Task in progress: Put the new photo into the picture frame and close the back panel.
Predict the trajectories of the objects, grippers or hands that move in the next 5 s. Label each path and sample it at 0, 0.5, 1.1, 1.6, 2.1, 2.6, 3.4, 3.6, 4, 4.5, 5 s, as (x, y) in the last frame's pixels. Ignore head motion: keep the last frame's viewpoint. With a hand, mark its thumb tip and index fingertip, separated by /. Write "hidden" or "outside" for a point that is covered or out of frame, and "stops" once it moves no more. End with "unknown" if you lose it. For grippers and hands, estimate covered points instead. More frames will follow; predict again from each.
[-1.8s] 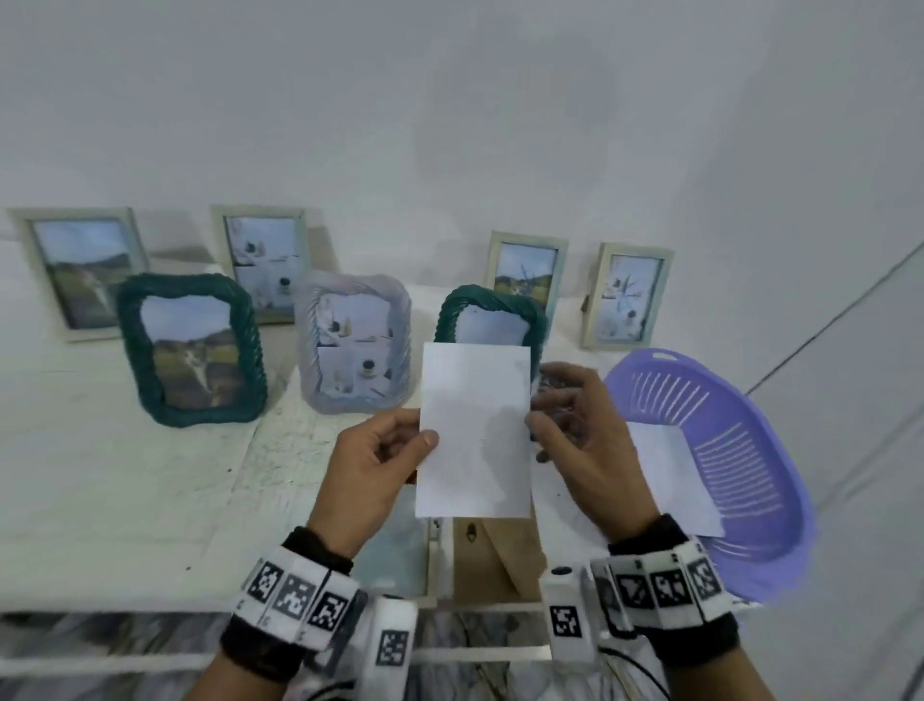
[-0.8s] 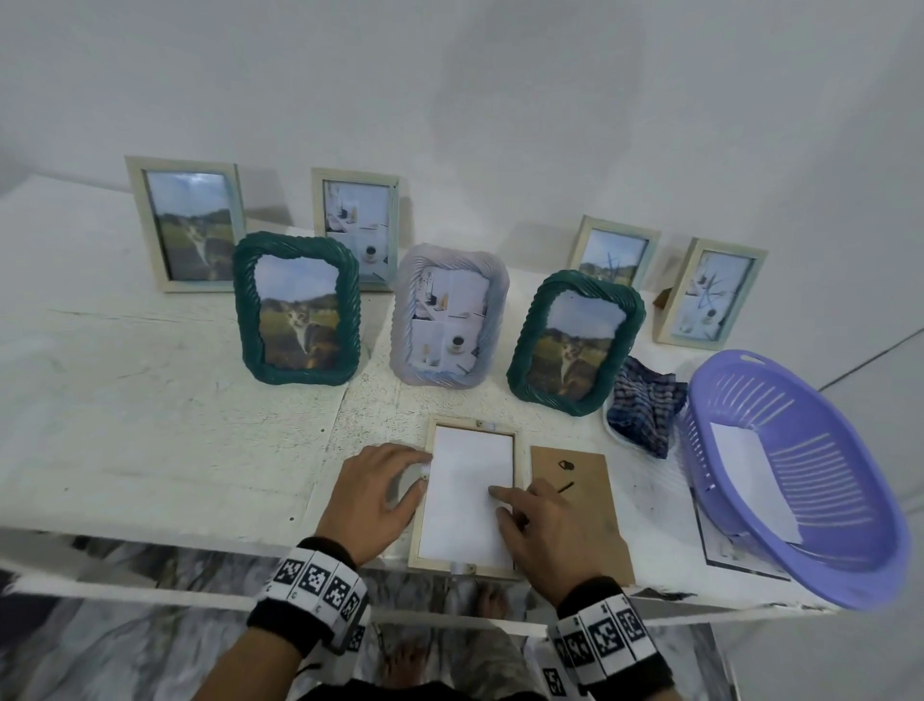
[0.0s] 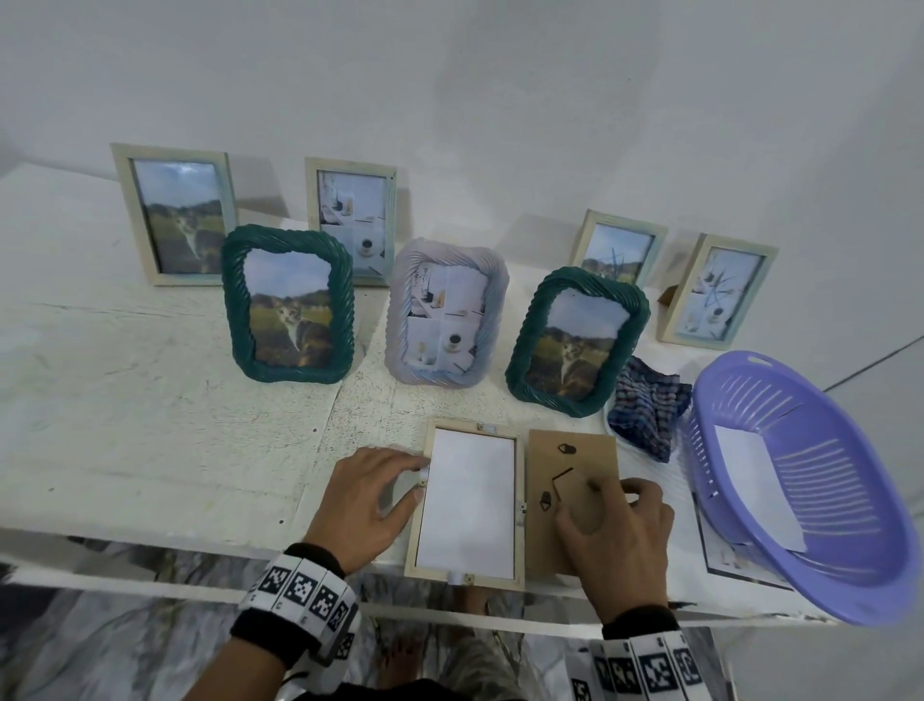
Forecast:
brown back panel with stand: (572, 502) (481, 502) (471, 505) (471, 504) (471, 505) (472, 501) (472, 502) (471, 499) (468, 499) (467, 498) (484, 485)
left hand: (421, 490)/(430, 467) (427, 492)/(433, 465) (426, 492)/(432, 465) (425, 493)/(431, 471) (424, 494)/(443, 483) (425, 493)/(437, 467) (426, 490)/(437, 464) (427, 489)/(437, 463) (426, 492)/(438, 464) (427, 490)/(438, 463) (435, 430)/(453, 414)
right hand: (560, 513)/(590, 488) (471, 509)/(502, 484) (527, 518)/(515, 501) (510, 511)/(524, 504) (511, 507)/(528, 506) (510, 464)/(512, 442) (508, 471)/(481, 436) (482, 507)/(494, 444) (457, 588)/(485, 479) (472, 548)/(482, 483) (513, 485)/(506, 451)

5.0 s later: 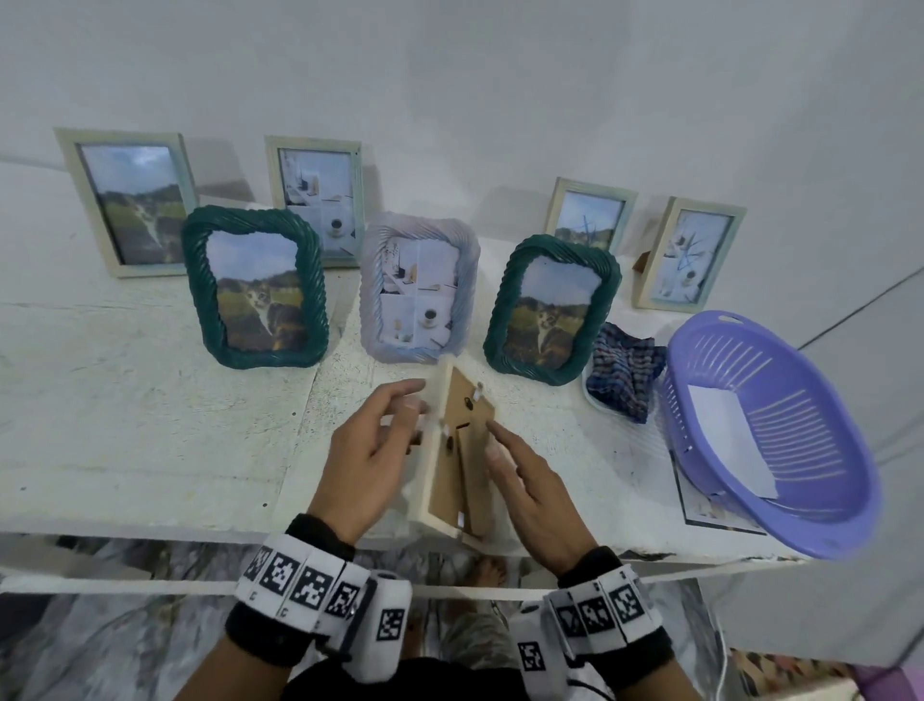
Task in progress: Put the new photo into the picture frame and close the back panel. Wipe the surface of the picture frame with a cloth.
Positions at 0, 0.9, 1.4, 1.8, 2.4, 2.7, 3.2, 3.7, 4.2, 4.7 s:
cat photo print: hidden (491, 443) (472, 439) (482, 438) (467, 381) (443, 442) (441, 456) (457, 381) (460, 389) (448, 431)
light wooden picture frame: (453, 454) (491, 443) (472, 440) (482, 440) (465, 434) (470, 436) (463, 439) (458, 439) stops
blue plaid cloth: (624, 371) (632, 352) (626, 350) (545, 392) (469, 420) (487, 392) (466, 401) (447, 418) (454, 437) (481, 462)
left hand: (410, 400)/(428, 384) (448, 407)/(455, 371) (433, 406)/(444, 373) (442, 402)/(446, 364) (419, 403)/(425, 364) (420, 409)/(424, 369) (414, 408)/(420, 366) (403, 404)/(411, 366) stops
right hand: (491, 450)/(484, 420) (601, 389)/(601, 374) (627, 388)/(622, 377) (552, 437)/(545, 418) (473, 480)/(456, 436) (468, 435)/(479, 397) (484, 442)/(463, 406) (475, 466)/(439, 435) (496, 477)/(448, 461) (517, 492)/(468, 489)

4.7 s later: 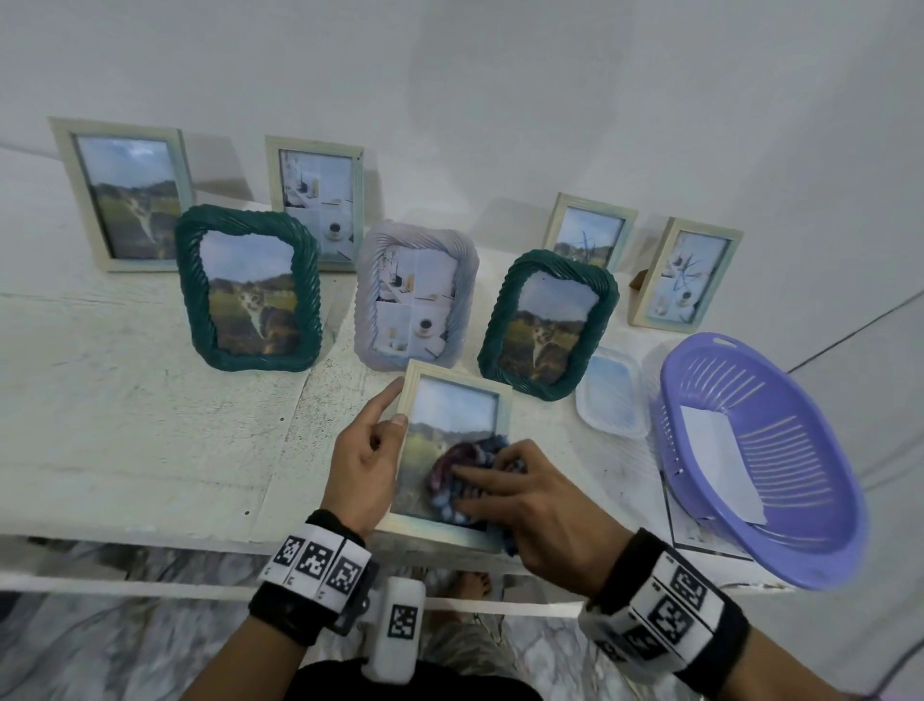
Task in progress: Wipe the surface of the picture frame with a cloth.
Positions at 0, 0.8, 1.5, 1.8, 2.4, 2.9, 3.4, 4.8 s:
cat photo print: (439, 445) (458, 392) (443, 450) (453, 409) (424, 459) (437, 443) (431, 435) (477, 430)
light wooden picture frame: (446, 455) (453, 447) (462, 445) (450, 447) (446, 449) (439, 453) (431, 435) (477, 432)
blue plaid cloth: (471, 478) (451, 436) (484, 400) (455, 460) (466, 427) (473, 484) (591, 452) (616, 392)
left hand: (394, 415)/(400, 377) (400, 407)/(411, 370) (413, 403)/(420, 363) (399, 406)/(406, 366) (394, 407)/(400, 366) (386, 413)/(392, 372) (375, 407)/(383, 366) (424, 399)/(427, 367)
right hand: (506, 511)/(456, 505) (476, 477)/(436, 454) (501, 439)/(470, 400) (494, 504)/(446, 480) (492, 464)/(450, 443) (501, 538)/(466, 534) (610, 471)/(580, 442) (535, 429)/(495, 434)

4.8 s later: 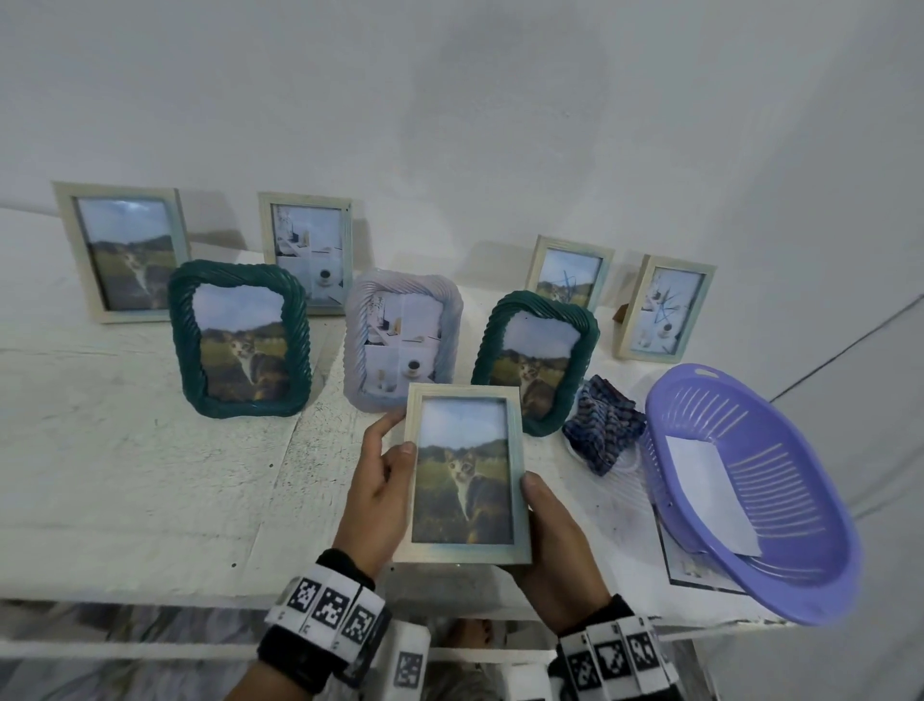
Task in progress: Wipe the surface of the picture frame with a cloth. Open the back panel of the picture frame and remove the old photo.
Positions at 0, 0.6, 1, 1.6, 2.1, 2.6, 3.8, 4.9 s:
cat photo print: (463, 471) (450, 470) (439, 470) (477, 505) (494, 184) (461, 210) (447, 268) (447, 268)
light wooden picture frame: (463, 473) (444, 467) (451, 470) (477, 505) (496, 183) (461, 210) (447, 268) (447, 268)
brown back panel with stand: hidden (455, 494) (481, 463) hidden hidden hidden hidden hidden
light wooden picture frame: (567, 279) (567, 279) (567, 279) (567, 279) (567, 279) (567, 279) (567, 279) (589, 222)
cat photo print: (567, 279) (567, 279) (567, 279) (567, 279) (567, 279) (567, 279) (567, 279) (589, 223)
left hand: (411, 441)/(414, 409) (457, 439)/(478, 460) (467, 448)/(464, 416) (403, 378)/(465, 427) (442, 54)/(477, 134) (431, 146)/(432, 171) (518, 197)/(509, 195) (545, 135)/(540, 162)
right hand: (522, 468)/(484, 474) (453, 505)/(464, 479) (500, 475)/(488, 473) (549, 443)/(498, 452) (583, 154)/(587, 87) (515, 174)/(506, 162) (591, 218)/(580, 210) (637, 231)/(600, 236)

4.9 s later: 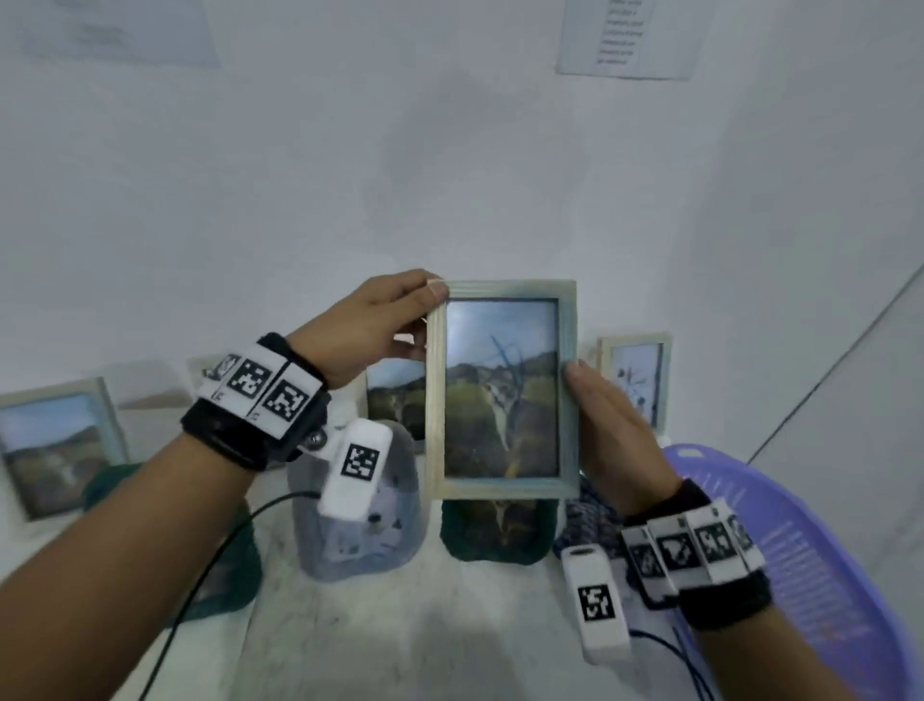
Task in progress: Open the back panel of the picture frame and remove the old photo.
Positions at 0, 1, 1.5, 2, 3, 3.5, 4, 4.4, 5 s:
light wooden picture frame: (502, 389) outside outside outside outside outside outside outside outside
left hand: (447, 288)/(449, 313) (484, 686)/(449, 589) (434, 690)/(430, 671) (447, 693)/(423, 668) outside/(445, 666) outside/(444, 664) outside/(441, 664) outside/(441, 667) outside/(436, 683)
right hand: (564, 366)/(530, 371) (524, 624)/(497, 651) (537, 695)/(522, 667) outside (499, 616)/(513, 593) (518, 607)/(510, 585) outside outside outside

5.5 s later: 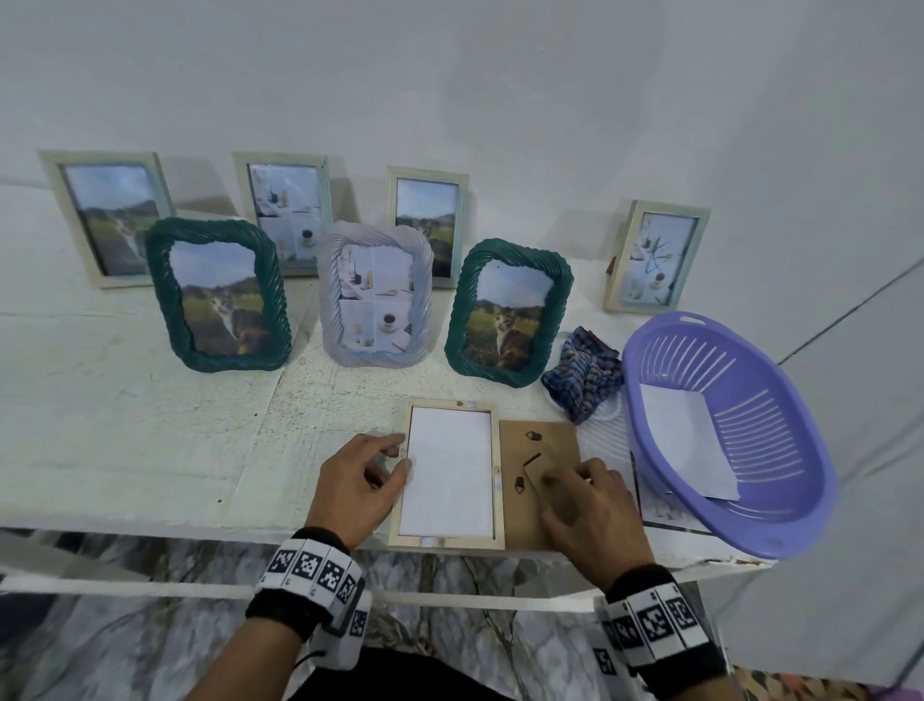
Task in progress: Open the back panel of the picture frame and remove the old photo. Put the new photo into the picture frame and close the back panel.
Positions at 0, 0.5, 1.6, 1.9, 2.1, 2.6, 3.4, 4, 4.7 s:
brown back panel with stand: (540, 483) (557, 467) stops
cat photo print: (449, 473) (445, 472) (467, 457) (475, 457) (481, 464) (517, 479) (700, 568) (696, 519) (690, 527)
purple plastic basket: (726, 429) (726, 429) (726, 429) (726, 429) (726, 429) (726, 429) (736, 409) (731, 425) (722, 434)
left hand: (405, 465)/(406, 440) (409, 464)/(406, 439) (413, 444)/(398, 411) (442, 456)/(445, 435) (469, 445)/(487, 452) (496, 460)/(493, 419) (687, 439)/(686, 413) (669, 477)/(669, 450) (669, 486)/(664, 461)
right hand: (543, 512)/(546, 486) (433, 520)/(454, 436) (441, 512)/(478, 411) (496, 486)/(501, 431) (492, 486)/(506, 426) (564, 523)/(551, 488) (752, 641)/(733, 619) (729, 530)/(737, 544) (761, 400)/(756, 379)

